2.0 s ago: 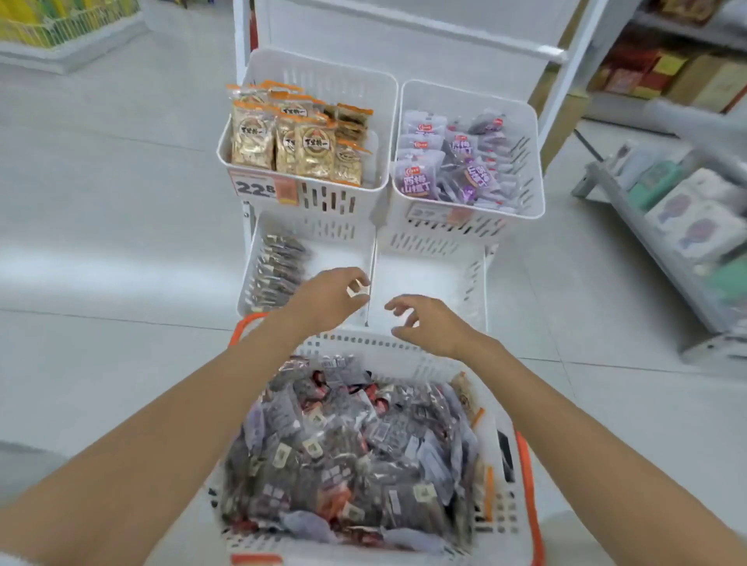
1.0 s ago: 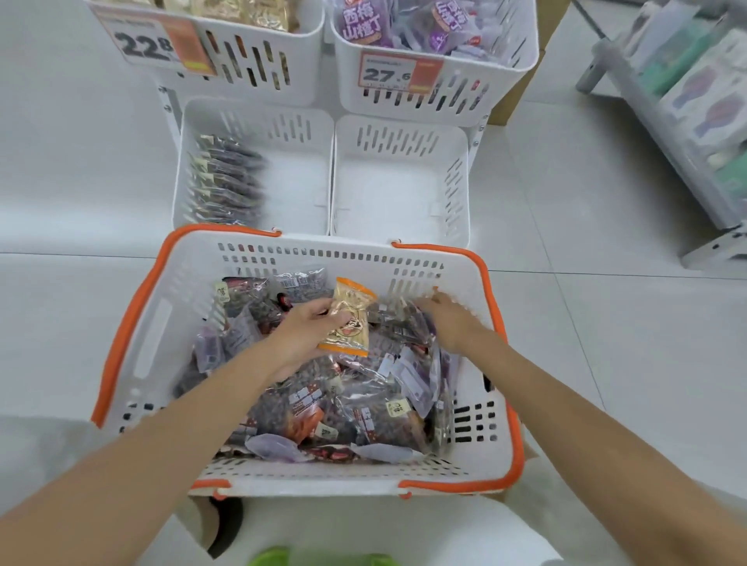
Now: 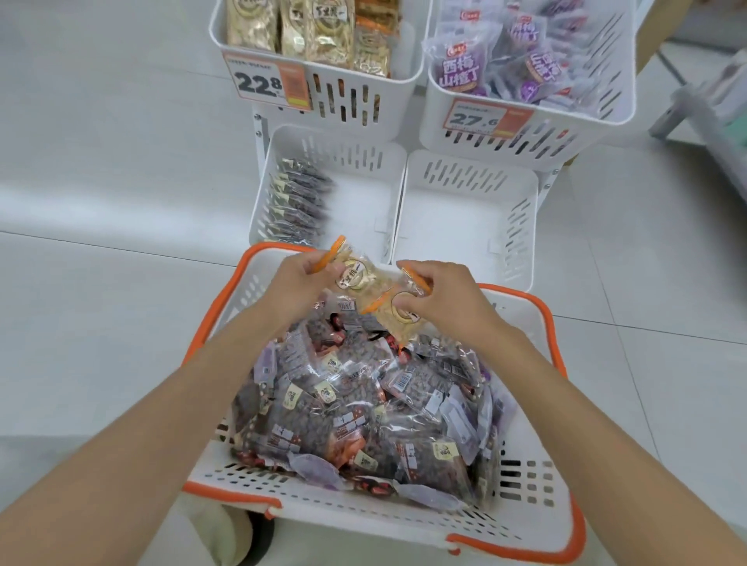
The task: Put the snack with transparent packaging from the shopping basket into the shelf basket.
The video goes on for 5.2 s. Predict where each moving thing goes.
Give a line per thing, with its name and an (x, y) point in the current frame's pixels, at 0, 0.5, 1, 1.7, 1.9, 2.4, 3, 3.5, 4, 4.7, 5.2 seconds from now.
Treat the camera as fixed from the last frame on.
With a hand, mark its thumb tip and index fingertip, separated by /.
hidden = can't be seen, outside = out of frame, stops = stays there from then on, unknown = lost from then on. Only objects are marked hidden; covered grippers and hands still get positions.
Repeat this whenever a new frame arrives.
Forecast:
gold snack packet with orange edges: (354, 273) (345, 181) outside outside hidden hidden hidden hidden hidden hidden hidden
gold snack packet with orange edges: (399, 310) (372, 207) (394, 20) (380, 28) (374, 46) (372, 51) (371, 35) (373, 50) stops
clear packet of dark snacks: hidden hidden hidden hidden hidden hidden hidden hidden hidden (270, 346) (313, 313)
clear packet of dark snacks: hidden hidden hidden hidden hidden hidden hidden hidden hidden (345, 372) (336, 302)
left hand: (341, 266)/(347, 271) (361, 186)/(359, 196) (349, 32)/outside (331, 43)/outside (329, 46)/outside (330, 42)/outside (338, 60)/(331, 10) (323, 343)/(318, 325) (378, 395)/(378, 358) (269, 353)/(249, 321) (318, 280)/(313, 285)
right hand: (392, 300)/(394, 269) (359, 184)/(381, 170) outside (358, 11)/outside (357, 53)/outside (359, 66)/outside (369, 61)/(365, 13) (406, 369)/(402, 367) (420, 414)/(412, 414) (348, 386)/(351, 388) (339, 286)/(335, 284)

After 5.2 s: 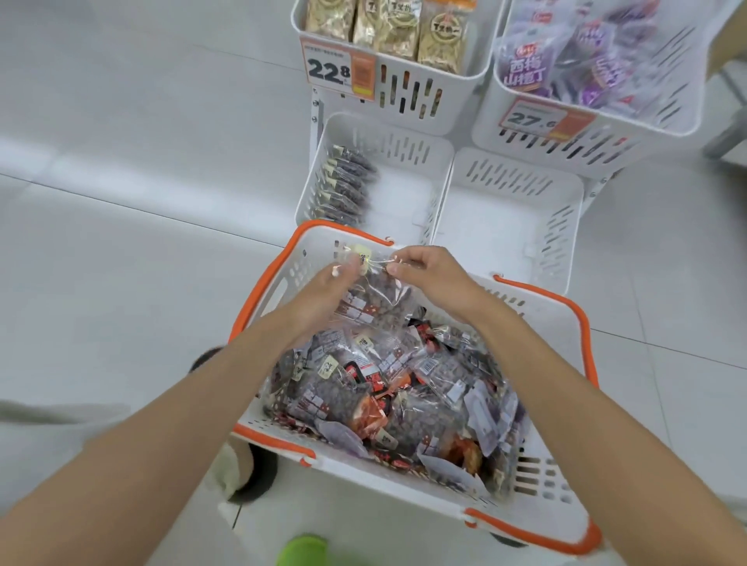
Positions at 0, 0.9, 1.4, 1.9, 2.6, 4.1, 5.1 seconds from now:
clear packet of dark snacks: (357, 292) (344, 204) (340, 220) (332, 229) (332, 229) hidden hidden
clear packet of dark snacks: (379, 284) (409, 204) (375, 243) (378, 237) stops
clear packet of dark snacks: hidden hidden hidden (333, 338) (340, 321) (403, 187) (391, 214)
clear packet of dark snacks: hidden hidden hidden (376, 350) (384, 327) (402, 200) (390, 226)
left hand: (369, 259)/(357, 266) (360, 214)/(346, 191) (356, 220)/(346, 204) (348, 269)/(343, 252) (342, 334)/(336, 320) (349, 227)/(342, 183) (401, 283)/(402, 269)
right hand: (385, 268)/(383, 265) (413, 214)/(418, 192) (366, 241)/(374, 235) (369, 328)/(376, 314) (378, 344)/(391, 312) (405, 210)/(412, 187) (448, 340)/(444, 315)

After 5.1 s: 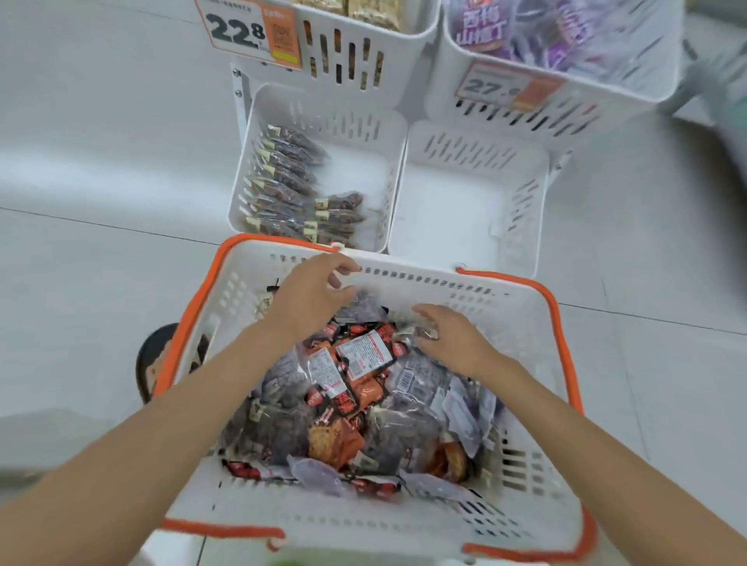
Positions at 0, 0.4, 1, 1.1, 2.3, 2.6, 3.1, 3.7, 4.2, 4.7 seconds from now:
clear packet of dark snacks: hidden (360, 340) (337, 320) (356, 329) (336, 196) (340, 191) stops
clear packet of dark snacks: (418, 335) (394, 354) (391, 315) (374, 317) (329, 182) (336, 178) stops
clear packet of dark snacks: hidden hidden (417, 381) (417, 381) (417, 381) (417, 381) (414, 347) (353, 376) (298, 361) (333, 320)
clear packet of dark snacks: hidden hidden hidden hidden hidden hidden (403, 438) (403, 438) (384, 437) (354, 313)
left hand: (356, 288)/(357, 271) (383, 328)/(381, 334) (359, 298)/(349, 305) (391, 320)/(365, 308) (313, 231)/(299, 161) (330, 225)/(322, 189) (357, 347)/(343, 294) (367, 355)/(354, 315) (314, 352)/(303, 335) (346, 290)/(351, 301)
right hand: (415, 343)/(409, 315) (390, 362)/(383, 336) (412, 301)/(396, 285) (388, 293)/(371, 282) (328, 212)/(331, 182) (351, 242)/(345, 219) (419, 330)/(411, 328) (368, 360)/(363, 345) (382, 441)/(385, 427) (368, 286)/(372, 284)

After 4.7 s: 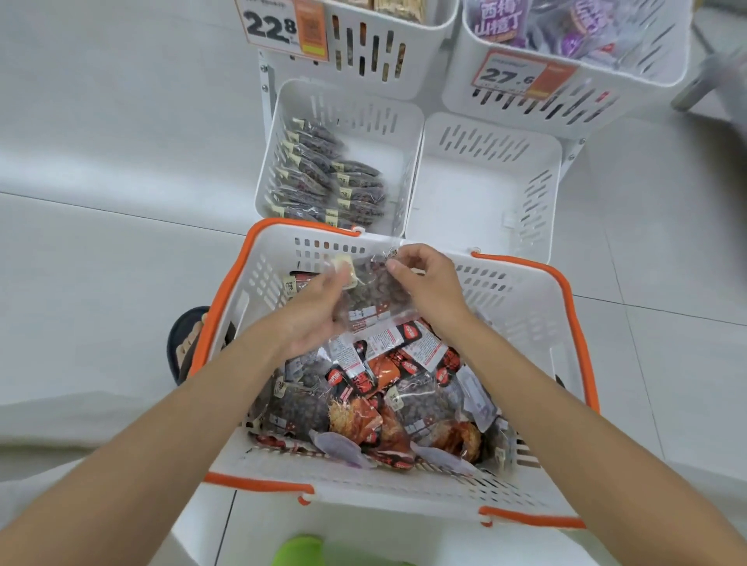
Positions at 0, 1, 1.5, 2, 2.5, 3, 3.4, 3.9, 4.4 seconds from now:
clear packet of dark snacks: (356, 294) (357, 162) (363, 158) (363, 158) (363, 158) (363, 158) hidden hidden hidden
clear packet of dark snacks: (377, 286) (358, 148) (363, 145) (363, 145) (363, 145) (363, 145) hidden hidden hidden
clear packet of dark snacks: hidden (307, 338) (307, 338) (306, 338) (341, 309) (326, 289) (295, 184) (301, 172) (341, 138)
clear packet of dark snacks: (423, 406) (423, 406) (423, 406) (423, 406) (423, 406) (373, 291) (406, 155) (356, 141) hidden
left hand: (371, 262)/(372, 280) (339, 207)/(320, 149) (344, 231)/(339, 201) (307, 332)/(299, 292) (336, 325)/(334, 299) (348, 298)/(322, 258) (295, 187)/(282, 175) (295, 176)/(279, 161) (305, 172)/(274, 122)
right hand: (388, 265)/(392, 262) (353, 165)/(363, 141) (370, 252)/(370, 214) (315, 354)/(327, 344) (397, 382)/(397, 350) (379, 294)/(370, 275) (411, 166)/(412, 142) (362, 142)/(361, 134) (334, 145)/(333, 116)

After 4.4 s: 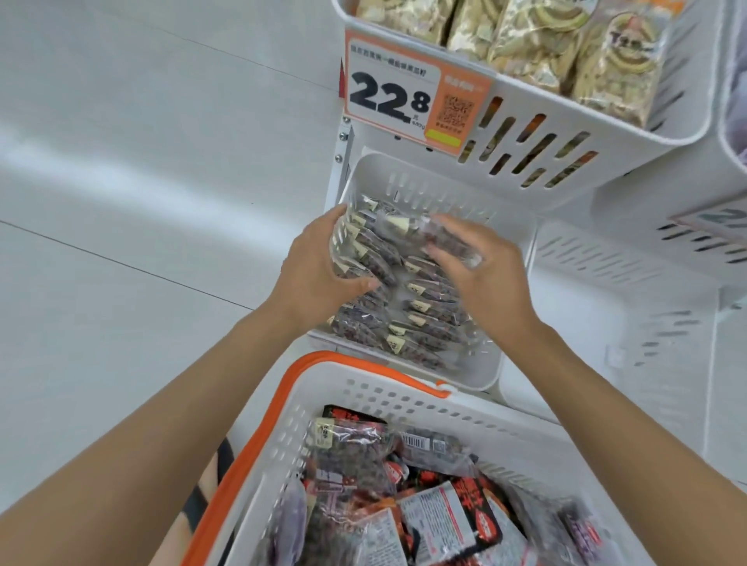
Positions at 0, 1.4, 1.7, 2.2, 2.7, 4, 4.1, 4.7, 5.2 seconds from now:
clear packet of dark snacks: (432, 237) (464, 239) (464, 239) (464, 239) (464, 239) hidden hidden hidden hidden
clear packet of dark snacks: (432, 450) (432, 450) (432, 450) (426, 527) (351, 465) (393, 226) (391, 215) stops
clear packet of dark snacks: (353, 455) (353, 455) (353, 455) (353, 455) (314, 446) (380, 245) (379, 253) (369, 246) (369, 246)
left hand: (378, 279)/(348, 205) (387, 520)/(394, 486) (418, 557)/(419, 516) (377, 484)/(385, 535) (320, 552)/(319, 469) (377, 254)/(351, 206) (370, 266)/(342, 217) (311, 460)/(309, 405) (317, 529)/(320, 463)
right hand: (427, 251)/(434, 214) outside/(514, 529) (553, 558)/(554, 493) (470, 561)/(462, 518) (352, 477)/(371, 468) (380, 248)/(444, 205) (377, 265)/(430, 217) (339, 549)/(341, 481) outside

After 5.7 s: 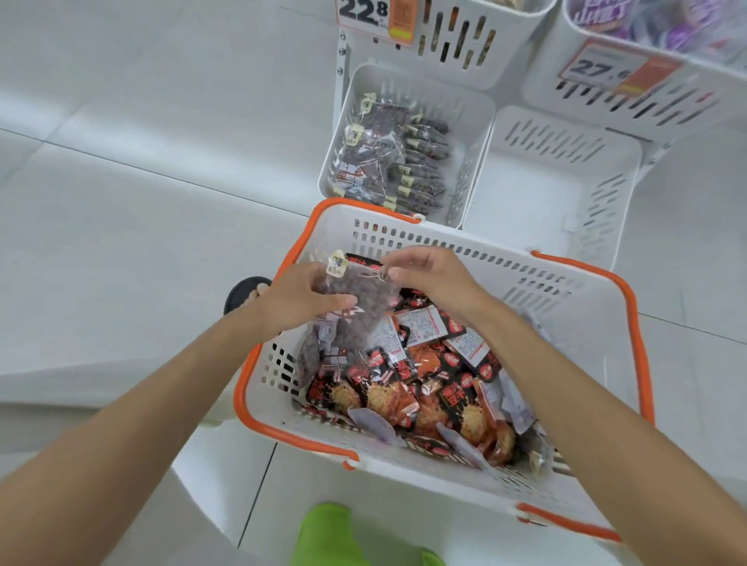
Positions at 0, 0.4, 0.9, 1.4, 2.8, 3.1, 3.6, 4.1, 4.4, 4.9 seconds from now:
clear packet of dark snacks: (355, 292) (313, 251) (336, 210) (367, 152) (367, 141) (371, 140) (369, 131) (369, 131) (369, 131) hidden
clear packet of dark snacks: (349, 353) (356, 332) (422, 205) (379, 151) (362, 153) (364, 165) (364, 156) (361, 162) (361, 162) hidden
small translucent purple snack packet: (328, 323) (328, 323) (328, 323) (328, 323) (328, 323) (328, 323) (328, 323) (328, 323) (326, 328) (435, 298)
left hand: (357, 299)/(343, 286) (316, 258)/(311, 242) (337, 194)/(328, 201) (377, 155)/(372, 142) (369, 136)/(359, 125) (363, 158)/(357, 129) (354, 160)/(326, 137) (323, 255)/(317, 231) (317, 275)/(311, 246) (455, 373)/(457, 265)
right hand: (387, 278)/(381, 258) (359, 346)/(366, 311) (448, 198)/(446, 158) (383, 137)/(392, 151) (370, 125)/(405, 92) (375, 135)/(410, 109) (373, 149)/(416, 130) (311, 348)/(322, 318) (308, 352)/(312, 325) (449, 275)/(439, 267)

